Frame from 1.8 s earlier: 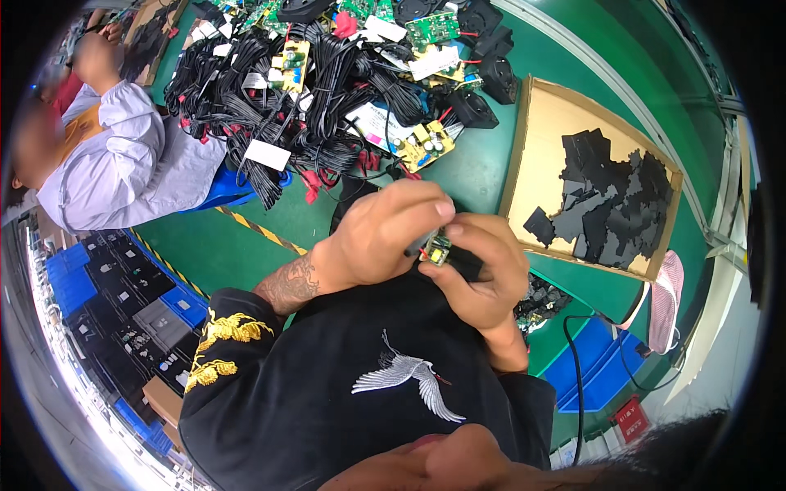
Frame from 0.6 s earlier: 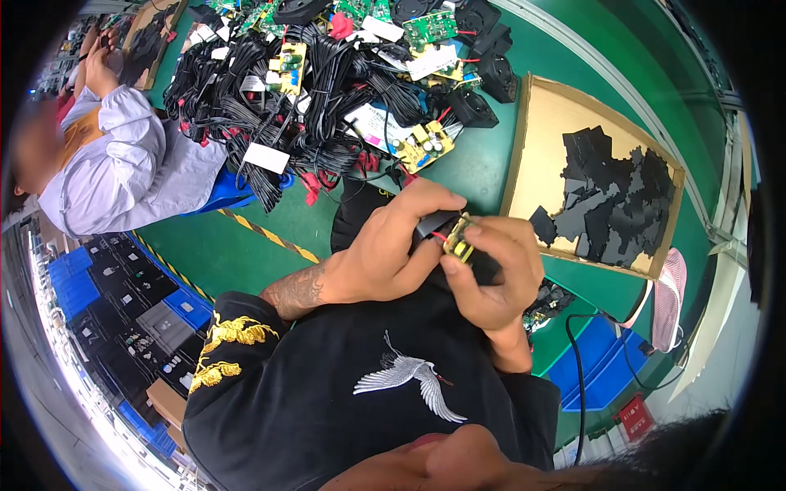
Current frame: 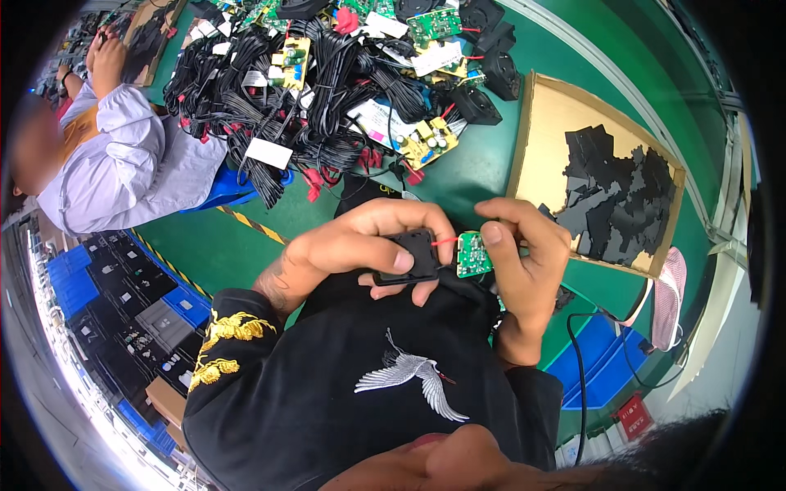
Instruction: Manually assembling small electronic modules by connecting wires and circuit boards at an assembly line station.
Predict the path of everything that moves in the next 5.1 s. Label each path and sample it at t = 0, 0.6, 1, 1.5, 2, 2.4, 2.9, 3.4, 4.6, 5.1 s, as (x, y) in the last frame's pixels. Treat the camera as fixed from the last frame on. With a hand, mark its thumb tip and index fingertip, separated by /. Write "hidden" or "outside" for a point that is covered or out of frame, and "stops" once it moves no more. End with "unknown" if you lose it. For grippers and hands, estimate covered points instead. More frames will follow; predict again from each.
black adapter housing with circuit board and cable: (432, 255) (438, 245) (441, 245) (440, 244) (441, 240) (439, 237) (445, 245) (439, 266) (422, 237) (430, 237)
left hand: (410, 265)/(450, 256) (423, 289)/(463, 219) (425, 285)/(466, 219) (425, 281)/(468, 218) (429, 279)/(469, 214) (428, 280)/(468, 214) (450, 237)/(466, 236) (414, 267)/(436, 262) (408, 217)/(414, 198) (426, 223)/(438, 207)
right hand: (480, 231)/(482, 217) (451, 253)/(465, 224) (450, 257)/(461, 245) (453, 249)/(463, 238) (450, 245)/(459, 232) (456, 248)/(454, 226) (452, 279)/(490, 230) (444, 295)/(455, 247) (421, 258)/(434, 237) (430, 248)/(437, 228)

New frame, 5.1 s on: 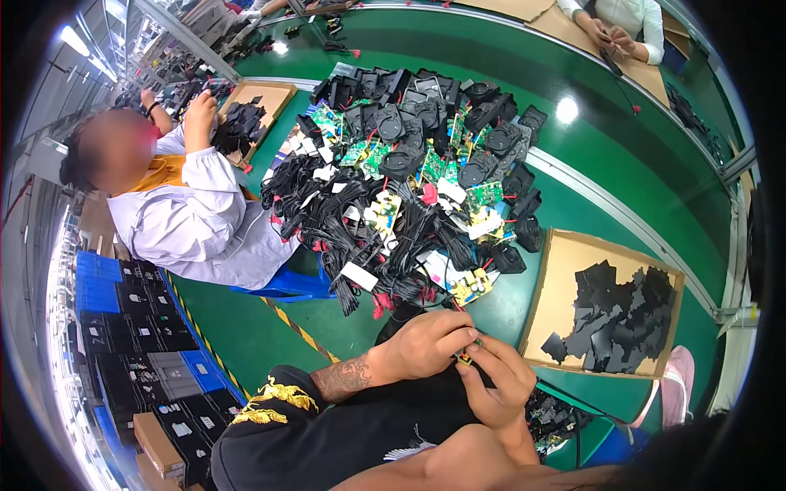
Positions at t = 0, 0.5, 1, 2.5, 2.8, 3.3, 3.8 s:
black adapter housing with circuit board and cable: (464, 354) (457, 351) (451, 362) (482, 351) (477, 353) (423, 366) (430, 374)
left hand: (462, 344)/(473, 331) (461, 340)/(470, 327) (459, 343)/(468, 330) (484, 372)/(498, 335) (482, 375)/(487, 337) (438, 406)/(425, 348) (444, 399)/(448, 372)
right hand: (463, 362)/(471, 346) (461, 362)/(481, 349) (458, 370)/(467, 349) (481, 361)/(496, 346) (475, 365)/(486, 349) (411, 404)/(422, 363) (485, 426)/(496, 388)

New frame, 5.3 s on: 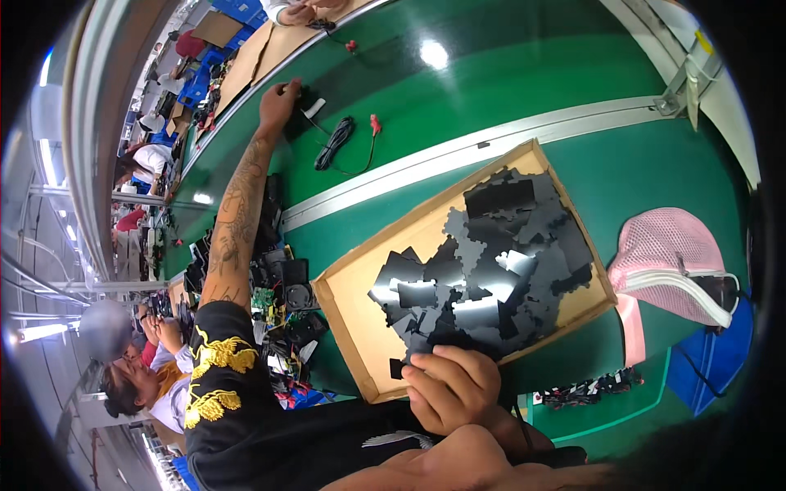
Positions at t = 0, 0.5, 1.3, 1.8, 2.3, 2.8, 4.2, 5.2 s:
black adapter housing with circuit board and cable: hidden hidden (262, 325) (132, 330) (338, 458) (370, 455) (305, 396) (360, 358)
left hand: (301, 79)/(294, 86) (264, 167)/(266, 147) (238, 337)/(232, 333) (103, 357)/(106, 339) (327, 452)/(320, 446) (346, 461)/(334, 452) (325, 430)/(312, 407) (375, 379)/(368, 363)
right hand: (415, 388)/(411, 373) (425, 371)/(422, 360) (425, 352)/(423, 343) (427, 355)/(426, 347) (338, 455)/(332, 436) (360, 464)/(344, 433) (355, 418)/(376, 380) (437, 351)/(432, 333)

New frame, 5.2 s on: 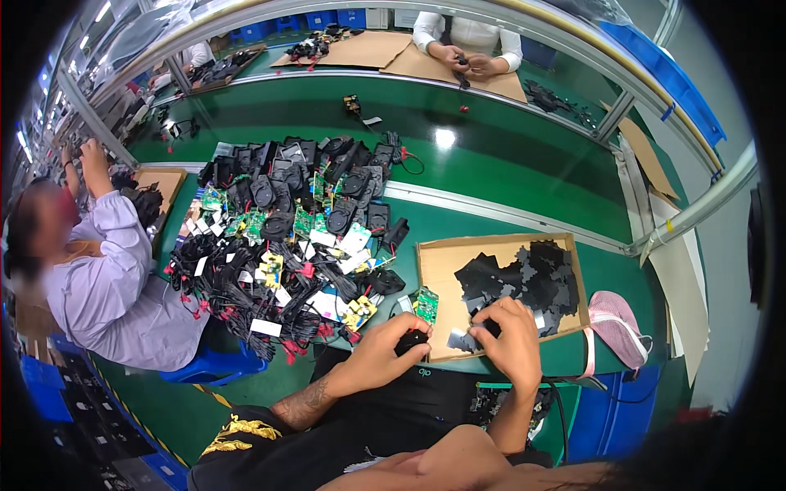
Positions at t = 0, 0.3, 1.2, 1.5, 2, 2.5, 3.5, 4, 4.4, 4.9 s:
black adapter housing with circuit board and cable: (418, 325) (411, 326) (429, 279) (425, 275) (430, 281) (436, 282) (442, 330) (429, 316) (432, 310) (437, 304)
thin black insulating sheet: (489, 328) (489, 325) (462, 281) (455, 274) (467, 275) (441, 297) hidden hidden hidden hidden
left hand: (425, 347)/(425, 331) (419, 348)/(420, 334) (448, 300)/(441, 277) (450, 298)/(434, 270) (453, 309)/(439, 272) (461, 317)/(448, 277) (435, 345)/(442, 342) (404, 297)/(421, 278) (417, 313)/(431, 280) (428, 312)/(435, 281)
right hand: (477, 335)/(483, 318) (478, 335)/(488, 312) (473, 283)/(466, 271) (464, 283)/(462, 271) (471, 280)/(472, 266) (450, 302)/(453, 291) (450, 347)/(445, 311) (438, 341)/(433, 298) (437, 325)/(441, 297) (442, 321)/(450, 283)

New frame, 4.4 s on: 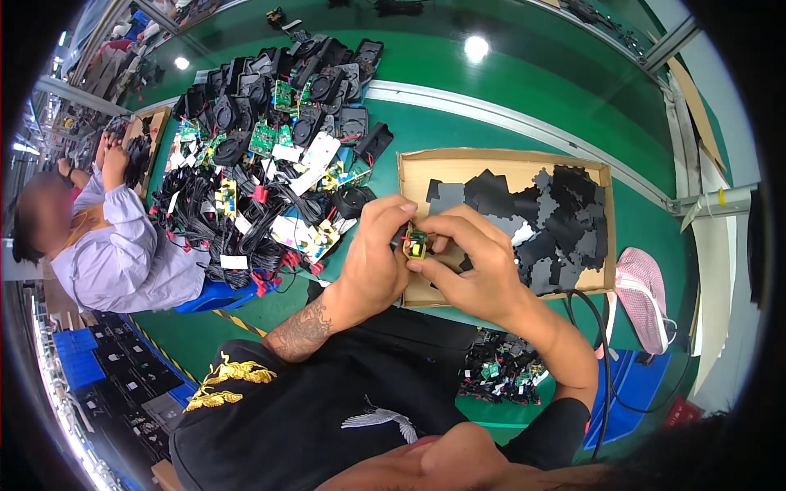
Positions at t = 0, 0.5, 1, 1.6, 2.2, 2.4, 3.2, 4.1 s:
left hand: (401, 242)/(409, 205) (416, 241)/(417, 206) (409, 243)/(420, 207) (415, 239)/(411, 221) (431, 244)/(418, 215) (437, 257)/(423, 214) (428, 270)/(409, 219) unknown
right hand: (418, 263)/(423, 228) (424, 259)/(432, 211) (422, 266)/(425, 235) (424, 264)/(424, 231) (434, 251)/(436, 228) (430, 252)/(432, 228) (413, 281)/(409, 237) (415, 272)/(411, 239)

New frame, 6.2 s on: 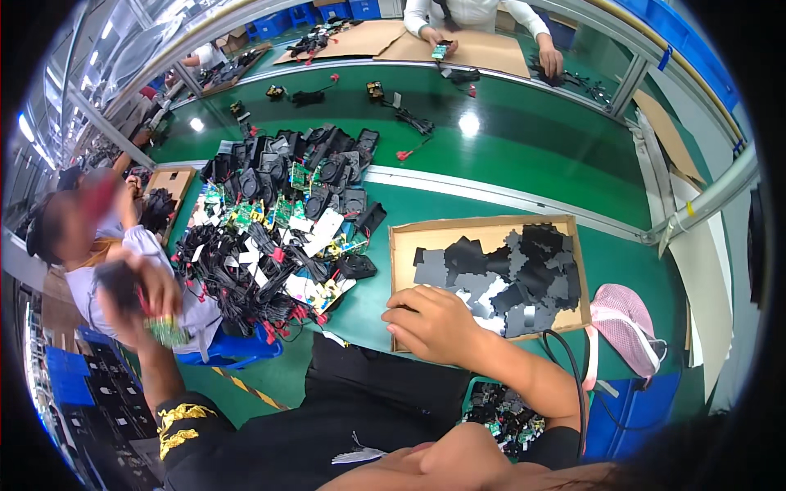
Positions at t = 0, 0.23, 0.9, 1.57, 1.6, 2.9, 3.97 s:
black adapter housing with circuit board and cable: (138, 304) (275, 367) (326, 345) (359, 291) (366, 284) (375, 286) (377, 285)
thin black insulating sheet: hidden hidden hidden (437, 275) (437, 278) (400, 283) (376, 288)
left hand: (113, 290)/(150, 272) (240, 403)/(267, 340) (319, 348)/(301, 310) (362, 302)/(366, 277) (370, 296)/(372, 269) (395, 301)/(378, 271) (384, 295)/(386, 270)
right hand: (395, 328)/(392, 321) (392, 341)/(388, 327) (364, 370)/(366, 342) (438, 289)/(444, 264) (438, 288)/(445, 265) (415, 283)/(415, 271) (401, 297)/(384, 281)

